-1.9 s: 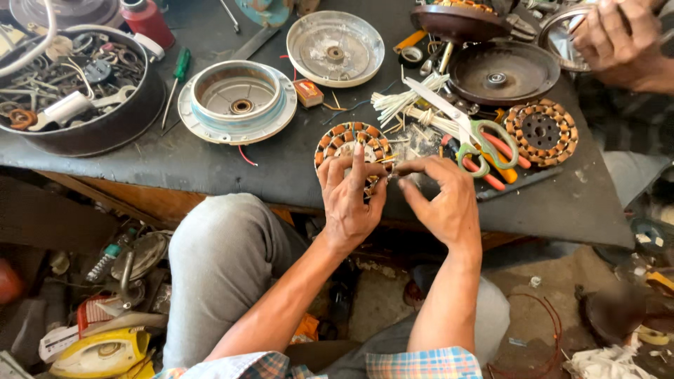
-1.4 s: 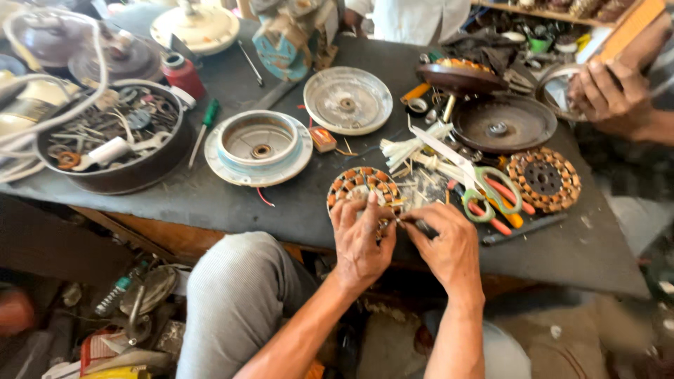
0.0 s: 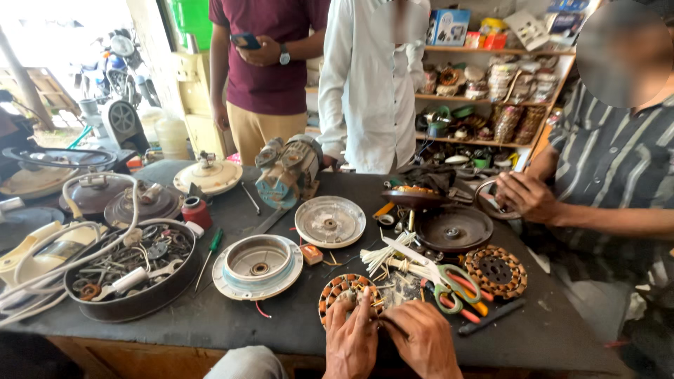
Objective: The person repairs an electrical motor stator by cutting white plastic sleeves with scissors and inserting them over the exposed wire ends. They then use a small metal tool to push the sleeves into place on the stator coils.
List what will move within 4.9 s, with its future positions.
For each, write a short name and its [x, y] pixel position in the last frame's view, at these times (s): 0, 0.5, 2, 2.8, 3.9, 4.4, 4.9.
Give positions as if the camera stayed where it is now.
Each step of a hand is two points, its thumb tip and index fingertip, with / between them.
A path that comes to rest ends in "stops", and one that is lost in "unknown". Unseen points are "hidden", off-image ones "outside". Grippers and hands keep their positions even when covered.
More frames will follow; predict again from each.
round motor stator with copper coils: [351, 303] [346, 306] [338, 303] stops
left hand: [373, 324]/[364, 289] [369, 323]/[358, 286] [366, 322]/[346, 289] [363, 319]/[341, 285] [364, 320]/[344, 286] [365, 321]/[341, 283] [368, 322]/[337, 282]
right hand: [383, 323]/[388, 313] [380, 321]/[381, 311] [391, 332]/[389, 310] [379, 324]/[381, 314] [371, 321]/[373, 310] [373, 320]/[376, 310] [379, 321]/[382, 313]

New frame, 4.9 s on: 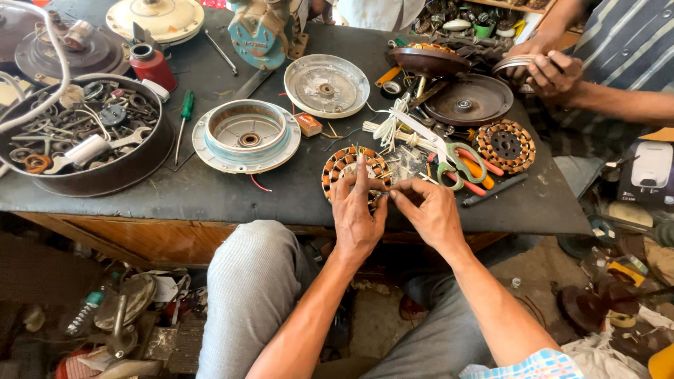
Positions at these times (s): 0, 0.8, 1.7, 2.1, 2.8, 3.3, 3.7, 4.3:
left hand: [383, 196]/[357, 155] [382, 199]/[364, 159] [382, 201]/[365, 160] [382, 201]/[364, 160] [382, 201]/[365, 161] [381, 200]/[365, 161] [385, 198]/[371, 157] [384, 201]/[369, 158]
right hand: [393, 194]/[395, 187] [396, 196]/[393, 201] [395, 202]/[400, 196] [399, 193]/[391, 204] [393, 199]/[389, 200] [394, 202]/[400, 195] [398, 194]/[393, 200] [398, 201]/[402, 192]

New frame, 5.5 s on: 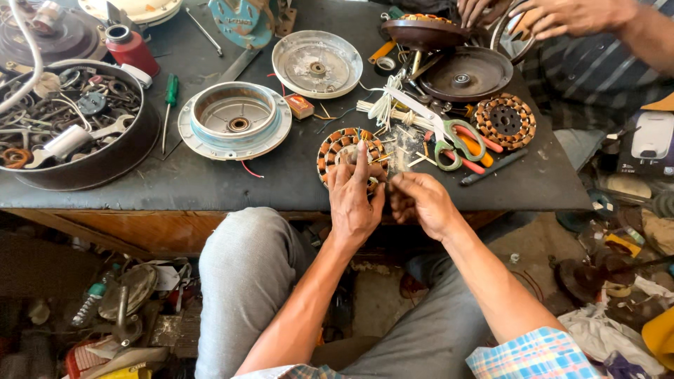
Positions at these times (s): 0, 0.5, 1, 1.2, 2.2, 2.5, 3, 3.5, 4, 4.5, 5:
right hand: [397, 176]/[390, 189] [392, 185]/[396, 178] [397, 185]/[402, 172] [392, 187]/[396, 179] [392, 186]/[398, 180] [390, 183]/[386, 189] [390, 186]/[397, 180] [395, 178]/[391, 186] [390, 186]/[396, 181] [389, 181]/[389, 181] [401, 183]/[404, 175]

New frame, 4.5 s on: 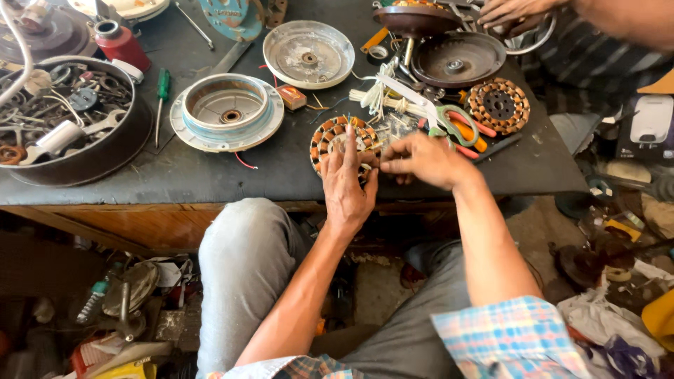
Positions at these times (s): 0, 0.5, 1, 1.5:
right hand: [383, 168]/[384, 168] [395, 170]/[398, 161] [384, 163]/[388, 158] [387, 158]/[383, 166]

